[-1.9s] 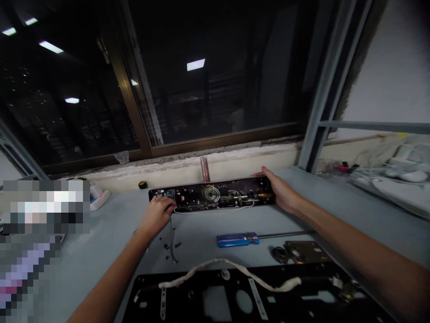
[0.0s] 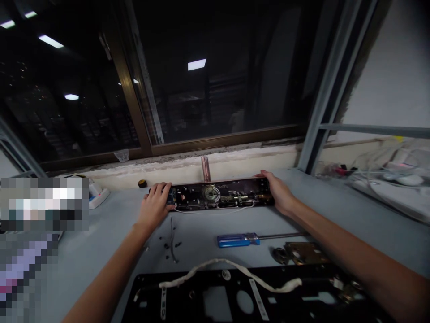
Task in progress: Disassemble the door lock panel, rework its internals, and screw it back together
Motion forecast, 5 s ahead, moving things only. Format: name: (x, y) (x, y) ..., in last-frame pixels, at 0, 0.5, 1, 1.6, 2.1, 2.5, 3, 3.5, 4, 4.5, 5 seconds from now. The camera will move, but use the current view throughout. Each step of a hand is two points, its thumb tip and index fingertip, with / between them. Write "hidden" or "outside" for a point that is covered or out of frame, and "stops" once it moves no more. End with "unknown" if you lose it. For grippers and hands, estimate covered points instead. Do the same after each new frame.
short thin grey connector cable: (172, 240) (172, 240) (172, 240) (172, 240) (166, 245) hidden hidden hidden (133, 212) (140, 214) (143, 209)
left hand: (171, 204)/(172, 184) (173, 201)/(170, 184) (173, 201)/(171, 185) (166, 200)/(163, 206) (164, 222)/(166, 225) (166, 220)/(169, 224) (163, 211)/(167, 212) (163, 204)/(164, 207) (164, 210)/(165, 214) (165, 212)/(168, 214) (163, 210)/(169, 211)

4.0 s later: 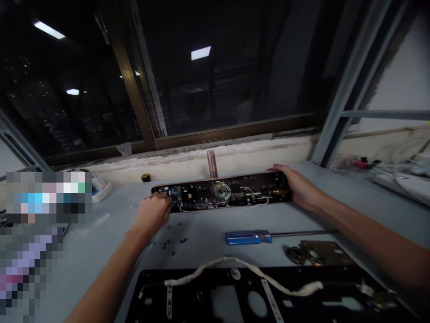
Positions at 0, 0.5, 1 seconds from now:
short thin grey connector cable: (136, 206) (143, 208) (146, 203)

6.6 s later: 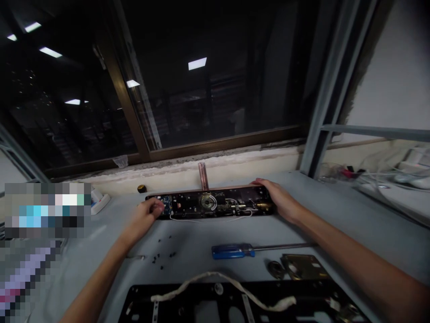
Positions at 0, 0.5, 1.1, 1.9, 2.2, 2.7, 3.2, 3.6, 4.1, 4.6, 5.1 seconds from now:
left hand: (161, 207)/(164, 211) (191, 213)/(189, 216) (193, 212)/(191, 215) (194, 211)/(196, 217) (194, 210)/(196, 216) (193, 211)/(196, 215) (193, 211)/(195, 215) (193, 211)/(196, 215) (195, 208)/(194, 213) (193, 210)/(193, 214) (191, 211)/(193, 214)

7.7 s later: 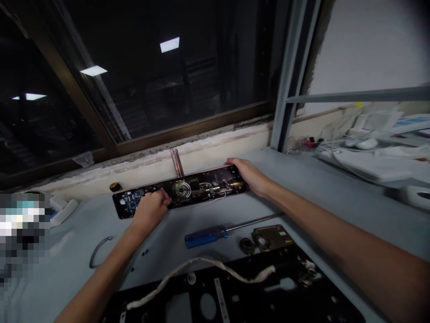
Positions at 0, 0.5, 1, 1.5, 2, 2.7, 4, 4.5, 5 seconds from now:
left hand: (165, 200)/(168, 203) (162, 202)/(166, 205) (165, 202)/(164, 206) (167, 200)/(165, 206) (168, 200)/(164, 207) (167, 200)/(164, 206) (166, 195)/(165, 179) (168, 194)/(163, 180) (142, 195)/(142, 192)

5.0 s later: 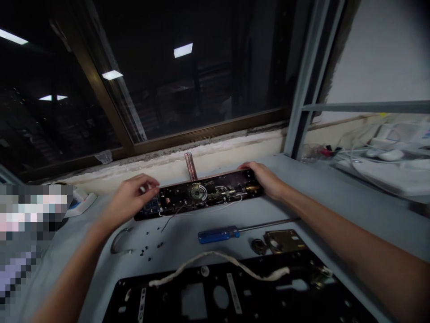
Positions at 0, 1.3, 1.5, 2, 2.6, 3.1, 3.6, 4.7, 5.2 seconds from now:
left hand: (161, 190)/(161, 188) (149, 211)/(153, 214) (148, 213)/(153, 217) (150, 214)/(157, 215) (150, 211)/(155, 214) (153, 209)/(154, 210) stops

